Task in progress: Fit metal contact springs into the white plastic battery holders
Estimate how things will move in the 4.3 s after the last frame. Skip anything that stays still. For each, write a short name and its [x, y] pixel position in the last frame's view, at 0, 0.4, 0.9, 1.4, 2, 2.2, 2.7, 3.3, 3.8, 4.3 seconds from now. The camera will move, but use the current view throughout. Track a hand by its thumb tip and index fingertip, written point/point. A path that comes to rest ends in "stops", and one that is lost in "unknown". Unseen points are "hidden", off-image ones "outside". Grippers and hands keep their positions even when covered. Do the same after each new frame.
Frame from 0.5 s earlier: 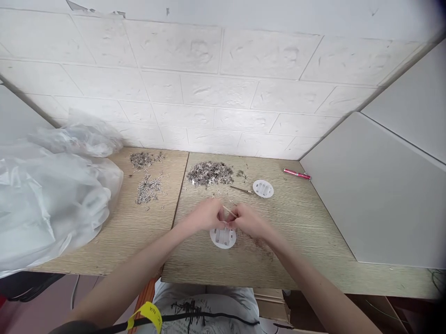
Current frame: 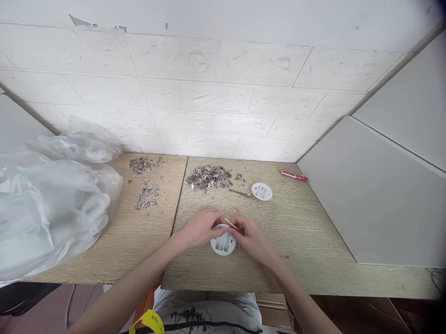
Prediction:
round white plastic battery holder: [223, 240] [223, 209] [200, 186] [196, 188] [215, 201] [211, 203] [219, 198] [219, 197] [220, 198] hidden
thin wooden stick: [231, 225] [245, 192] [224, 189] [221, 193] hidden hidden hidden hidden hidden [210, 187]
left hand: [228, 229]/[223, 229] [229, 199]/[226, 205] [198, 177]/[203, 179] [194, 176]/[202, 178] [218, 192]/[217, 201] [215, 187]/[215, 193] [216, 189]/[216, 190] stops
right hand: [228, 227]/[230, 234] [240, 190]/[240, 199] [224, 189]/[222, 191] [224, 192]/[217, 191] [172, 187]/[170, 189] [158, 198]/[157, 198] [152, 197]/[148, 197] [152, 197]/[147, 198] [147, 192]/[147, 195] [208, 186]/[198, 185]

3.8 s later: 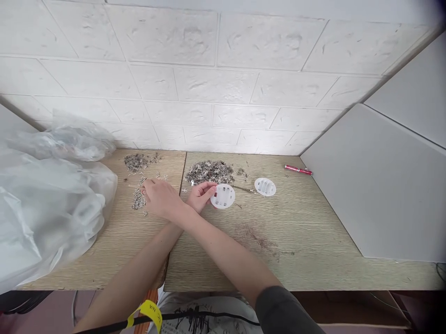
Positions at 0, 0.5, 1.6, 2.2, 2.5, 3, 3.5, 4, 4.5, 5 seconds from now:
round white plastic battery holder: [222, 196] hidden [221, 192] [221, 192] [220, 192] [221, 193] [220, 193] [219, 192] [214, 186] [209, 189]
thin wooden stick: hidden [211, 185] [233, 180] [231, 183] [231, 183] [232, 184] [231, 186] [230, 187] [235, 184] [234, 182]
right hand: [144, 192]/[144, 194] [209, 184]/[199, 183] [227, 181]/[226, 181] [226, 182]/[228, 184] [225, 184]/[228, 184] [224, 185]/[225, 185] [223, 184]/[225, 190] [224, 182]/[231, 196] [229, 177]/[222, 183] [235, 175]/[227, 181]

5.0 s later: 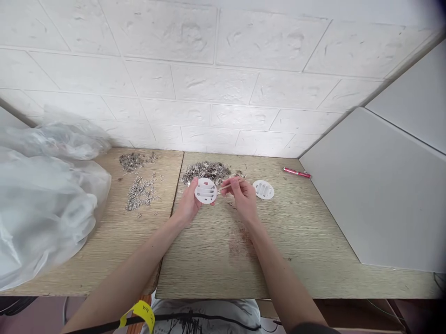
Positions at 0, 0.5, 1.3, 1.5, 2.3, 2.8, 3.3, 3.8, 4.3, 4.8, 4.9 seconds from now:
right hand: [232, 177]/[224, 183] [221, 183]/[219, 182] stops

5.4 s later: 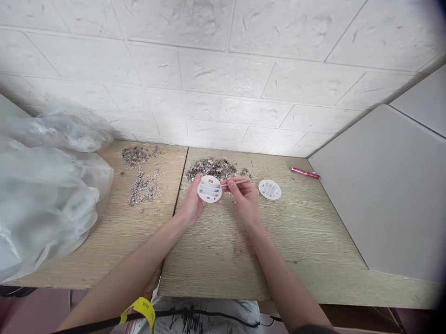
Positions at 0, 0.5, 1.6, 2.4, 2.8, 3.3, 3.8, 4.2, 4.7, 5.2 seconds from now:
thin wooden stick: [239, 182] [239, 182] [238, 183] [239, 184] [243, 183] [250, 184] [244, 187] [239, 195] [235, 195] [232, 195]
thin metal tool with brass end: hidden hidden hidden hidden hidden [241, 188] [243, 190] [238, 190] [233, 192] [230, 192]
left hand: [201, 171]/[216, 181] [200, 172]/[216, 182] [199, 171]/[215, 181] [209, 178]/[217, 182] [208, 177]/[218, 181] [207, 175]/[216, 179] [210, 179]/[220, 183] [212, 179]/[220, 183] [215, 182]/[222, 188] [215, 184]/[223, 191]
right hand: [229, 180]/[227, 182] [228, 181]/[226, 183] [228, 181]/[225, 183] [227, 183]/[223, 181] [233, 181]/[228, 179] [249, 187]/[244, 189] [241, 189]/[240, 190] [235, 192]/[231, 191] [234, 193]/[226, 189] [231, 195]/[224, 193]

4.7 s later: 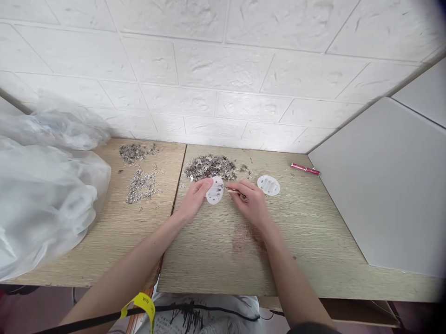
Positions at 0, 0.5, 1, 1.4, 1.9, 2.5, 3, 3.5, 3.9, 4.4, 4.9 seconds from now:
round white plastic battery holder: [215, 190] [215, 191] [215, 193] [217, 195] [218, 196] [215, 192] [218, 194] [216, 194] [217, 188] [225, 193] [223, 199]
thin wooden stick: [233, 192] [230, 191] [226, 195] [225, 196] [227, 196] [227, 192] [226, 195] [226, 197] [236, 189] [238, 187] [243, 189]
left hand: [213, 179]/[220, 185] [213, 180]/[221, 188] [215, 181]/[217, 195] [220, 184]/[221, 193] [223, 188]/[224, 193] [215, 180]/[217, 194] [221, 185]/[222, 192] [217, 183]/[218, 195] [217, 180]/[222, 183] [223, 189]/[228, 185] [223, 192]/[221, 185]
right hand: [232, 190]/[224, 186] [230, 192]/[223, 190] [229, 194]/[221, 194] [228, 194]/[221, 194] [230, 194]/[223, 195] [228, 193]/[222, 190] [231, 195]/[223, 193] [230, 196]/[221, 195] [235, 189]/[231, 189] [233, 186]/[228, 185] [226, 188]/[222, 191]

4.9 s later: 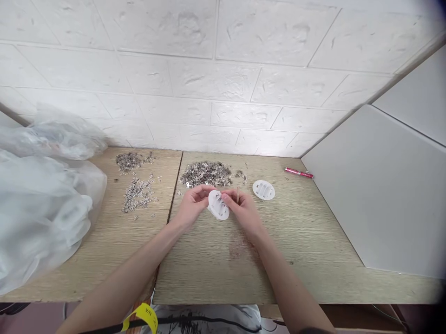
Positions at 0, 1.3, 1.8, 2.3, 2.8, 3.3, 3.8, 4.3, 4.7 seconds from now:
round white plastic battery holder: [218, 205] [226, 199] [230, 198] [219, 208] [218, 217] [217, 214] [219, 214] [216, 210] [209, 230]
thin wooden stick: [238, 195] [234, 190] [231, 194] [229, 198] [224, 202] [223, 201] [231, 196] [222, 195] [235, 193]
left hand: [218, 198]/[216, 192] [217, 194]/[215, 198] [214, 191]/[212, 201] [215, 192]/[216, 199] [213, 207]/[212, 207] [213, 204]/[214, 206] [216, 205]/[218, 205] [214, 200]/[213, 202] [208, 222]/[212, 222]
right hand: [221, 194]/[217, 197] [221, 199]/[222, 199] [222, 201]/[225, 201] [223, 195]/[221, 200] [218, 202]/[217, 210] [219, 203]/[214, 206] [227, 195]/[222, 196] [219, 200]/[215, 201] [230, 192]/[226, 196]

